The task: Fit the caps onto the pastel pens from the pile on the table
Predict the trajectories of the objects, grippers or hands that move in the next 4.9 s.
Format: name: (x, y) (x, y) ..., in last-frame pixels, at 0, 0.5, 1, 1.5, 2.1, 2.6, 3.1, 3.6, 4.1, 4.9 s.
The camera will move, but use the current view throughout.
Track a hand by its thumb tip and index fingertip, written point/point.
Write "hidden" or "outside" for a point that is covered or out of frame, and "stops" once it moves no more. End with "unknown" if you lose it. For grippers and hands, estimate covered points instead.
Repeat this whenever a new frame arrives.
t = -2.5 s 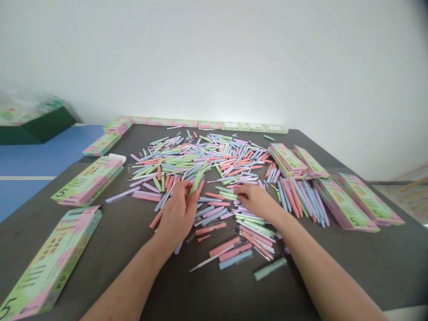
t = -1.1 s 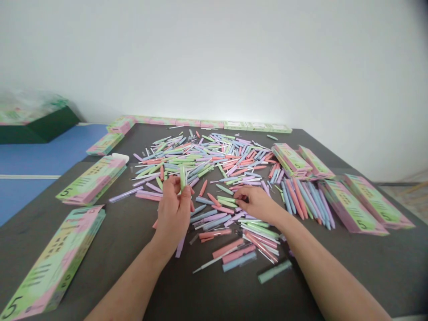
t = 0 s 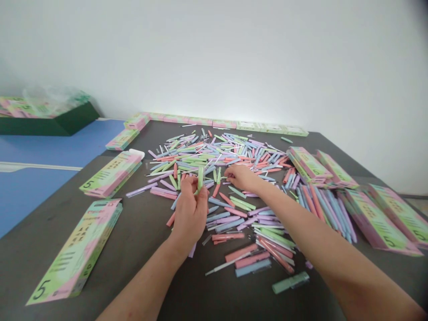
short green pen barrel section: (201, 178) (201, 179) (203, 179) (216, 190) (220, 204) (212, 198) (212, 197) (214, 199) (217, 201) (217, 203)
small green pen insert: hidden hidden hidden (225, 178) (232, 190) (239, 203) (236, 207) (237, 209) stops
left hand: (206, 188)/(202, 183) (206, 188)/(202, 182) (207, 189)/(205, 184) (217, 199)/(217, 195) (237, 212)/(237, 208) (231, 204)/(229, 203) (231, 202)/(228, 202) (232, 205)/(232, 204) (231, 207)/(231, 207) (232, 210)/(233, 209)
right hand: (230, 179)/(225, 179) (237, 172)/(234, 173) (230, 183)/(227, 182) (232, 180)/(231, 184) (237, 214)/(235, 212) (241, 221)/(238, 203) (241, 211)/(243, 209) (241, 214)/(240, 211) (244, 215)/(241, 206) (244, 219)/(240, 213)

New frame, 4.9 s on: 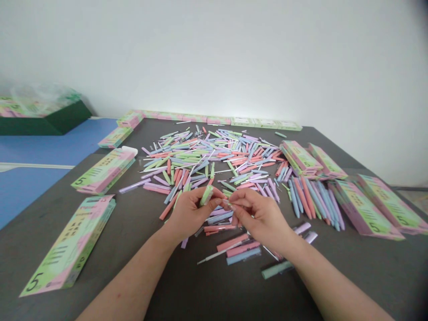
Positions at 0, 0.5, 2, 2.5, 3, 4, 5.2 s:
short green pen barrel section: (207, 195) (209, 197) (201, 188) (205, 190) (209, 193) (227, 197) (210, 182)
left hand: (221, 201)/(223, 200) (223, 202)/(223, 203) (206, 182)/(211, 190) (210, 188)/(208, 187) (215, 193)/(210, 193) (225, 202)/(227, 201) (210, 189)/(211, 189)
right hand: (233, 209)/(229, 204) (234, 207)/(228, 201) (229, 203)/(229, 202) (232, 203)/(231, 203) (237, 201)/(235, 201) (241, 198)/(236, 195) (228, 170)/(223, 170)

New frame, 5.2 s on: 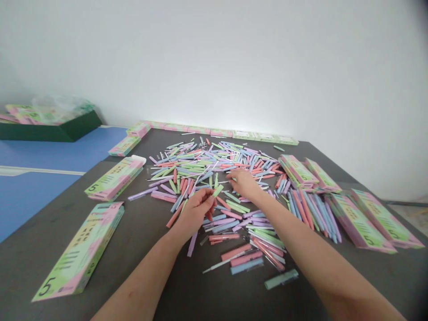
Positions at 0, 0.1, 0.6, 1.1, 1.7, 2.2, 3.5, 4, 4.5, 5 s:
short green pen barrel section: (217, 193) (213, 189) (211, 186) (210, 185) (213, 186) (208, 192) (201, 189) (205, 190) (215, 199) (221, 204)
white pen refill: (226, 182) (226, 182) (225, 185) (230, 187) (238, 189) hidden (213, 209) (215, 212) (216, 226) (222, 227)
left hand: (217, 198)/(217, 199) (213, 195)/(213, 195) (212, 192)/(211, 193) (212, 191)/(209, 194) (214, 192)/(214, 194) (220, 197)/(217, 203) (211, 191)/(205, 203) (215, 193)/(212, 202) (227, 204)/(224, 209) (234, 211)/(228, 217)
right hand: (232, 181)/(226, 181) (229, 182)/(225, 182) (229, 185)/(228, 185) (235, 191)/(232, 188) (235, 189)/(234, 192) (219, 205)/(216, 206) (225, 189)/(223, 190) (226, 188)/(224, 191) (236, 191)/(231, 188) (241, 196)/(240, 194)

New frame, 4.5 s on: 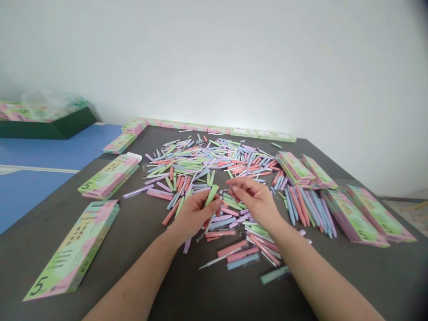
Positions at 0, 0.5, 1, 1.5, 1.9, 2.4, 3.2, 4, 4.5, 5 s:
short green pen barrel section: (211, 195) (217, 201) (217, 201) (217, 202) (217, 201) (216, 202) (216, 198) (221, 201) stops
white pen refill: (210, 222) (214, 225) (214, 226) (213, 226) (210, 227) (224, 212) (245, 187) (238, 192) stops
left hand: (223, 201)/(220, 206) (230, 208)/(224, 214) (230, 208)/(224, 213) (230, 209)/(225, 214) (230, 209)/(225, 215) (229, 210)/(227, 213) (216, 193)/(224, 204) (220, 199)/(217, 214) (221, 200)/(222, 205) (225, 205)/(224, 207)
right hand: (232, 188)/(227, 185) (237, 193)/(236, 190) (237, 194)/(235, 191) (235, 196)/(232, 193) (232, 200)/(229, 197) (229, 203)/(226, 206) (263, 177)/(260, 180) (246, 187)/(242, 187) stops

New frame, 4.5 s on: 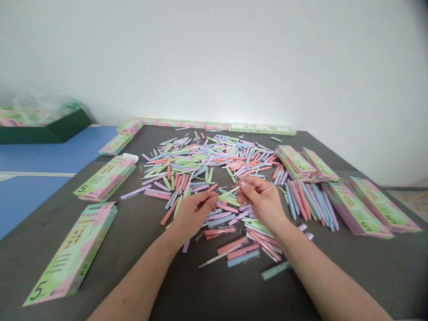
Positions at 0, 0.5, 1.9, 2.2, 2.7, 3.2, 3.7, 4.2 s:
short green pen barrel section: (219, 199) (221, 200) (221, 199) (215, 192) (211, 189) (211, 190) (215, 193) (219, 198)
white pen refill: (234, 190) (233, 190) (229, 189) (220, 182) (215, 178) (216, 178) (222, 183) (229, 191)
tapered green pen barrel: hidden hidden hidden hidden hidden hidden (244, 180) (265, 175)
left hand: (218, 198)/(220, 202) (222, 203)/(222, 205) (223, 204)/(225, 196) (217, 198)/(219, 188) (213, 194)/(215, 185) (214, 194)/(216, 186) (216, 198)/(219, 190) (219, 203)/(224, 196)
right hand: (240, 184)/(238, 186) (240, 182)/(237, 184) (250, 176)/(235, 182) (242, 191)/(239, 192) (235, 204)/(234, 201) (233, 203)/(235, 204) (252, 183)/(246, 179) (267, 177)/(265, 172)

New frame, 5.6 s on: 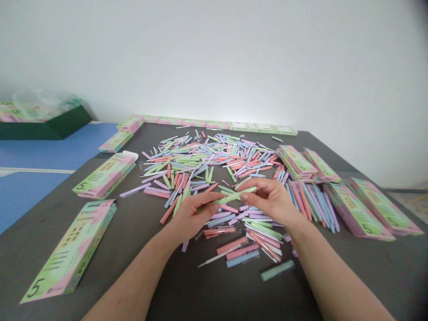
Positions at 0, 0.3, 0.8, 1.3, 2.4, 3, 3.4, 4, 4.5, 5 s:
right hand: (241, 197)/(239, 194) (240, 197)/(239, 194) (236, 199)/(237, 198) (234, 193)/(239, 203) (239, 201)/(238, 191) (239, 200)/(237, 195) (237, 194)/(243, 209) (236, 199)/(236, 201) (239, 197)/(235, 199) (239, 196)/(238, 195)

